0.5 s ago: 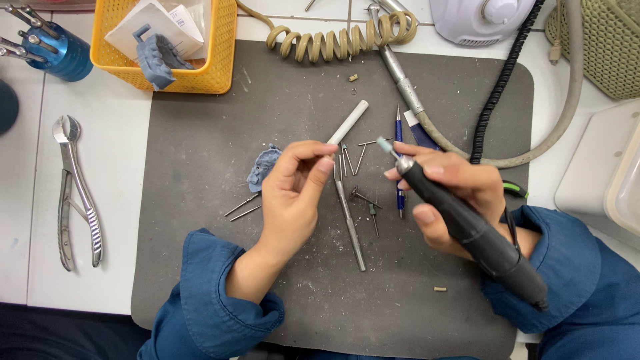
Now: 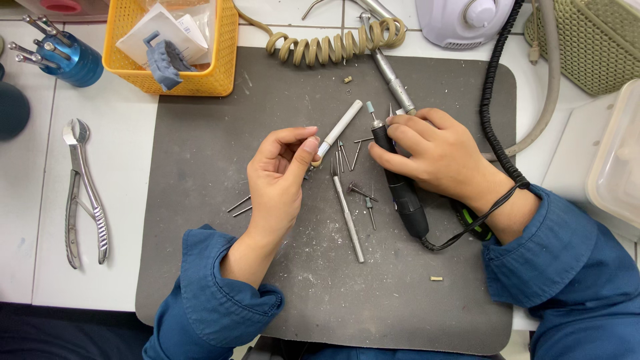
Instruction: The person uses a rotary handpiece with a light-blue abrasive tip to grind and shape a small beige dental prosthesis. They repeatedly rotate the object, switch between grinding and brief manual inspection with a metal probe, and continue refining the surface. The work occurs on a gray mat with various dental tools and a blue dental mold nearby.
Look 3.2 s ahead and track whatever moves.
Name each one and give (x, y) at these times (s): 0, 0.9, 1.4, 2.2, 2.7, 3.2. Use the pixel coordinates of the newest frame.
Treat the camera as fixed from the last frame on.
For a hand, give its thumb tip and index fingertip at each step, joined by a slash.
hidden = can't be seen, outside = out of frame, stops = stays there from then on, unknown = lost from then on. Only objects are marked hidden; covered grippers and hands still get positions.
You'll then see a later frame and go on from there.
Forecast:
white-handled tool with beige tip: (338, 130) (338, 130) (338, 130) (324, 140) (356, 128) (354, 135)
small beige dental prosthesis: hidden hidden hidden (291, 130) (299, 130) (305, 135)
left hand: (312, 145)/(312, 130) (335, 161)/(338, 151) (328, 161)/(328, 152) (289, 140)/(288, 121) (301, 139)/(296, 122) (306, 142)/(302, 125)
right hand: (390, 149)/(372, 147) (406, 165)/(382, 130) (413, 214)/(406, 170) (332, 148)/(315, 135) (344, 136)/(347, 114) (349, 141)/(350, 120)

